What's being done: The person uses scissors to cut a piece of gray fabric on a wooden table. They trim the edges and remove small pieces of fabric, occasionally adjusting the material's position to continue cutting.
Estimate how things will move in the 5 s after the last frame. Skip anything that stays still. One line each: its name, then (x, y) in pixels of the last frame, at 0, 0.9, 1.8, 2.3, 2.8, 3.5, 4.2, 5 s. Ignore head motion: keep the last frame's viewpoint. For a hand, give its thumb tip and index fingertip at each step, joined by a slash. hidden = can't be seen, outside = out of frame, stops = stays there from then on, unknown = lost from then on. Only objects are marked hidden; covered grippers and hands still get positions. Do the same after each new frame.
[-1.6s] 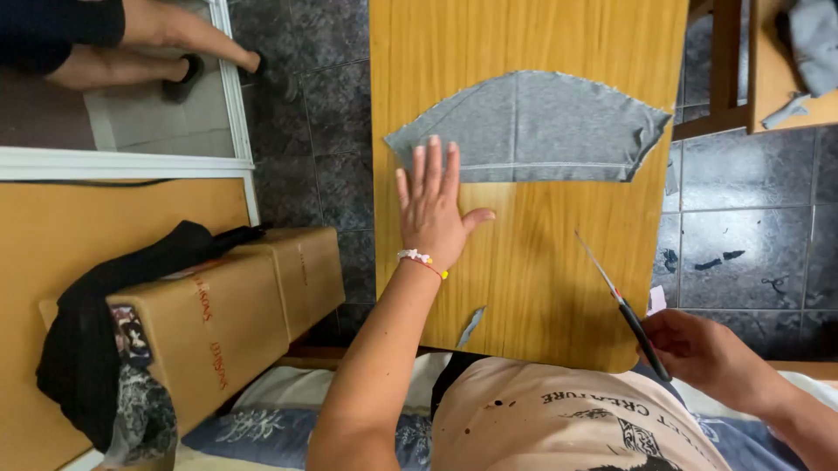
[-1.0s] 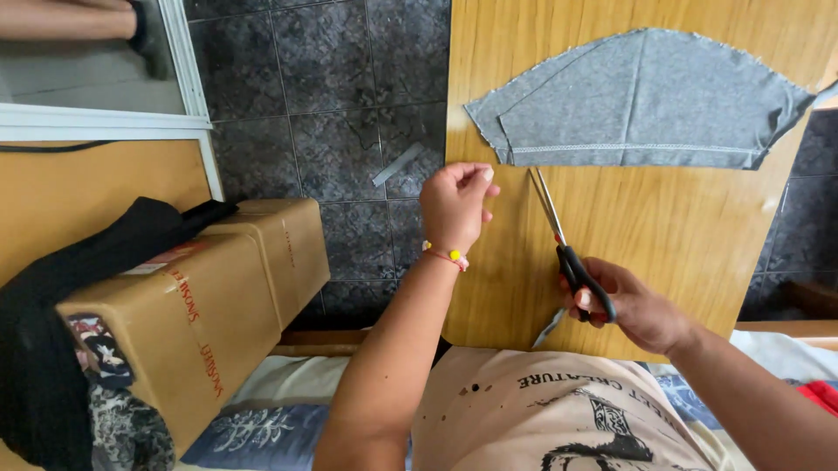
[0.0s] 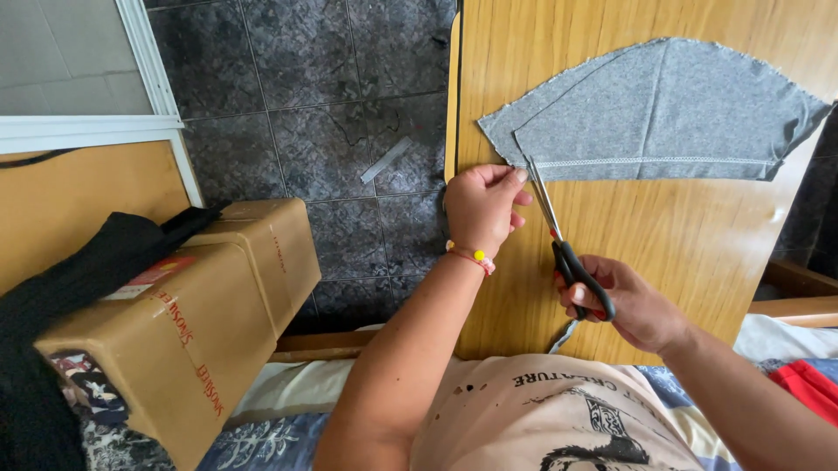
black and red scissors: (560, 246) (598, 266) stops
left hand: (525, 174)/(525, 179) (519, 179)/(508, 185) (515, 174)/(526, 195) (518, 167)/(532, 193) (533, 163)/(531, 184) (531, 171)/(526, 192) (526, 178)/(533, 179) (534, 197)/(531, 179)
right hand: (558, 293)/(556, 286) (587, 217)/(593, 216) (617, 188)/(617, 166) (617, 189)/(618, 165) (616, 187)/(617, 165) (570, 164)/(559, 157) (536, 128)/(523, 138) (541, 129)/(526, 134)

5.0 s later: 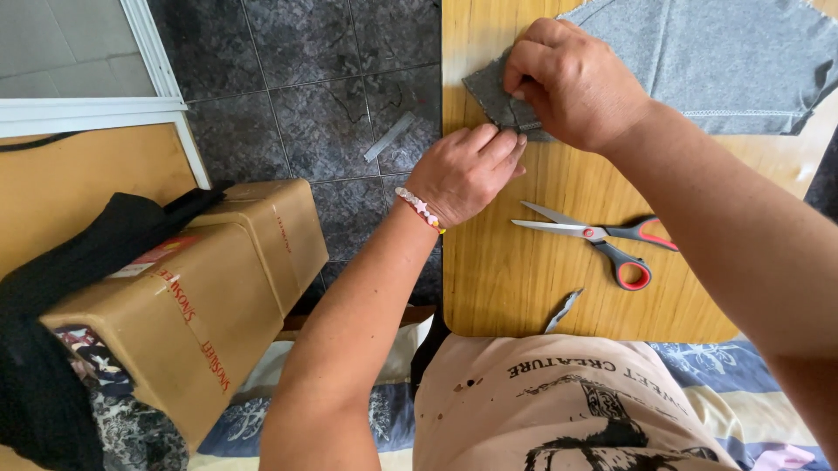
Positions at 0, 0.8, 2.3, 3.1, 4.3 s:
gray sleeve-shaped fabric piece: (661, 65) (665, 62) (677, 58) (670, 60) (705, 57)
left hand: (524, 158)/(521, 138) (522, 156)/(520, 137) (509, 136)/(545, 117) (522, 142)/(533, 145) (545, 202)/(583, 126)
right hand: (532, 81)/(515, 87) (524, 84)/(508, 90) (568, 89)/(558, 85) (577, 137)/(570, 135) (768, 167)/(826, 117)

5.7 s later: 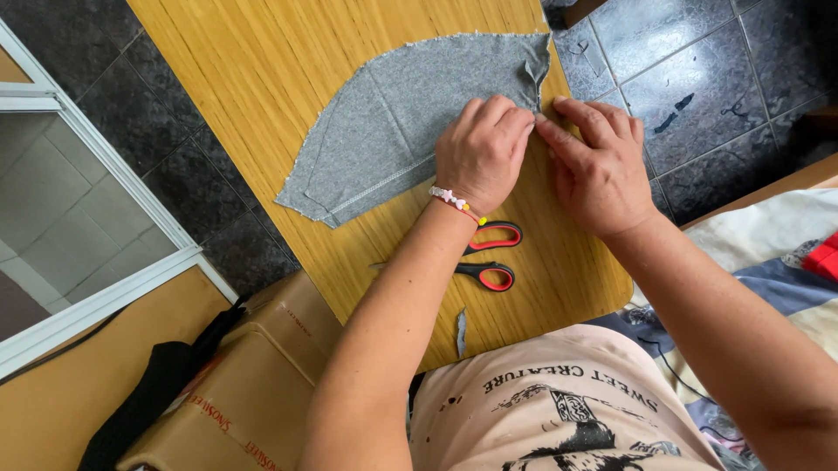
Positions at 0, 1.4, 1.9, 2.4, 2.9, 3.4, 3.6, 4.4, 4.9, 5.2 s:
black and red scissors: (477, 262) (477, 262) (454, 259) (477, 253) (460, 275) (413, 260) (403, 258) (412, 250) stops
gray sleeve-shaped fabric piece: (406, 118) (394, 109) (402, 127) (378, 158) (345, 176) (332, 178) stops
left hand: (528, 126)/(528, 122) (480, 201)/(461, 109) (441, 228)/(403, 137) (390, 232)/(321, 159) (273, 277)/(272, 273) (301, 242)/(315, 247) (306, 241)/(321, 248) stops
right hand: (552, 145)/(537, 120) (553, 157)/(544, 142) (481, 282)/(469, 255) (499, 280)/(511, 261) (456, 331)/(468, 325) (389, 323)/(398, 310) (377, 319)/(390, 309) (391, 306)/(402, 303) stops

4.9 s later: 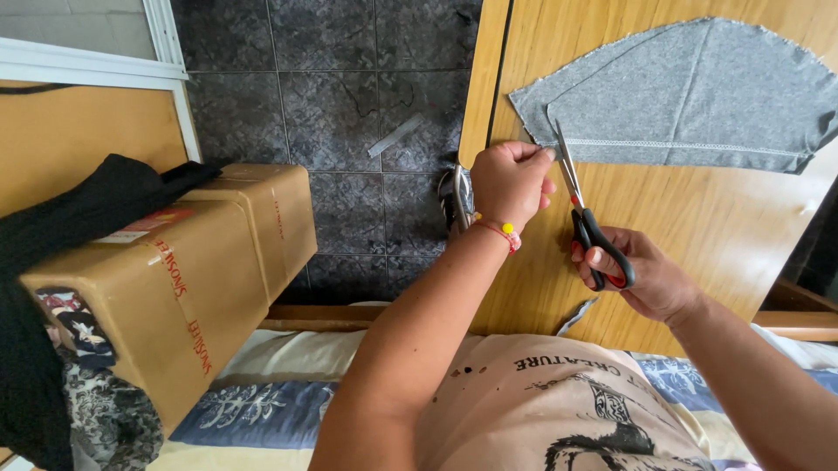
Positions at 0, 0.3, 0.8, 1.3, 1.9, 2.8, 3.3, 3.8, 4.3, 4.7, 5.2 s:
black and red scissors: (581, 212) (582, 210) (581, 201) (579, 191) (578, 179) (572, 169) (574, 190) (617, 324) (568, 282) (509, 201) (512, 167)
gray sleeve-shaped fabric piece: (686, 98) (684, 99) (675, 100) (672, 101) (669, 99) (667, 99) (671, 104) (706, 125) (719, 104) (698, 58) (719, 58)
left hand: (548, 151)/(553, 166) (547, 152)/(551, 166) (545, 151)/(550, 164) (545, 152)/(552, 166) (544, 152)/(551, 167) (543, 152)/(550, 166) (545, 153)/(549, 165) (543, 152)/(552, 137) (524, 121)/(522, 128) (514, 100)/(512, 105) (557, 69)/(535, 70)
right hand: (590, 256)/(576, 262) (590, 256)/(582, 261) (590, 246)/(585, 252) (592, 237)/(584, 242) (589, 223)/(583, 230) (581, 209)/(574, 221) (592, 231)/(577, 252) (614, 365)/(604, 371) (557, 318)/(549, 329) (483, 234)/(477, 246) (483, 195)/(466, 222)

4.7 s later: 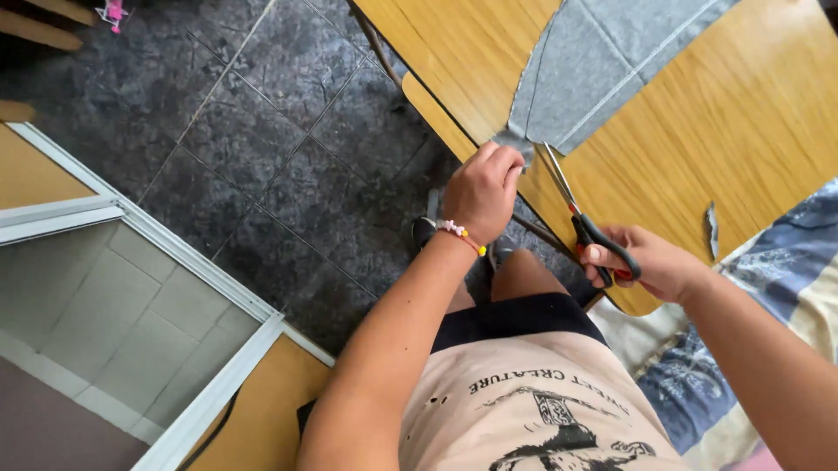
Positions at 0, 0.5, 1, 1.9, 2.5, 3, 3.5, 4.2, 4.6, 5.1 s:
black and red scissors: (579, 218) (557, 203) (540, 193) (531, 178) (529, 167) (529, 161) (532, 149) (534, 143) (537, 133) (540, 120)
gray sleeve-shaped fabric piece: (609, 46) (617, 34) (620, 33) (614, 35) (615, 32) (616, 24) stops
left hand: (516, 165)/(518, 170) (519, 120)/(507, 134) (527, 127)/(515, 135) (523, 131)/(515, 141) (520, 130)/(513, 140) (521, 124)/(514, 134) stops
right hand: (586, 255)/(588, 263) (560, 236)/(565, 257) (525, 225)/(530, 238) (513, 203)/(514, 225) (514, 191)/(517, 212) (513, 183)/(512, 205) (518, 171)/(513, 195) (524, 166)/(518, 193) (524, 152)/(517, 181) (529, 137)/(520, 170)

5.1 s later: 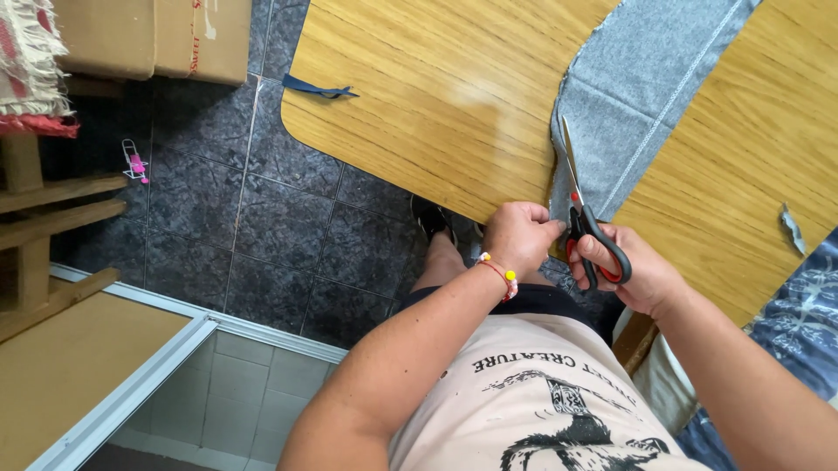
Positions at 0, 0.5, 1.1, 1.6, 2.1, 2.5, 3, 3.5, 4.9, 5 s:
black and red scissors: (580, 208) (579, 200) (576, 191) (574, 183) (573, 173) (571, 170) (571, 169) (572, 163) (572, 148) (574, 147)
left hand: (558, 222)/(556, 233) (560, 225)/(556, 235) (549, 228)/(554, 231) (545, 235)/(548, 236) (542, 236)/(546, 240) (539, 237)/(545, 243) stops
right hand: (577, 234)/(575, 257) (578, 224)/(576, 252) (576, 215)/(572, 244) (572, 206)/(563, 238) (570, 193)/(559, 226) (570, 191)/(559, 225) (576, 188)/(559, 224) (575, 182)/(558, 220) (582, 170)/(563, 215) (580, 167)/(566, 211)

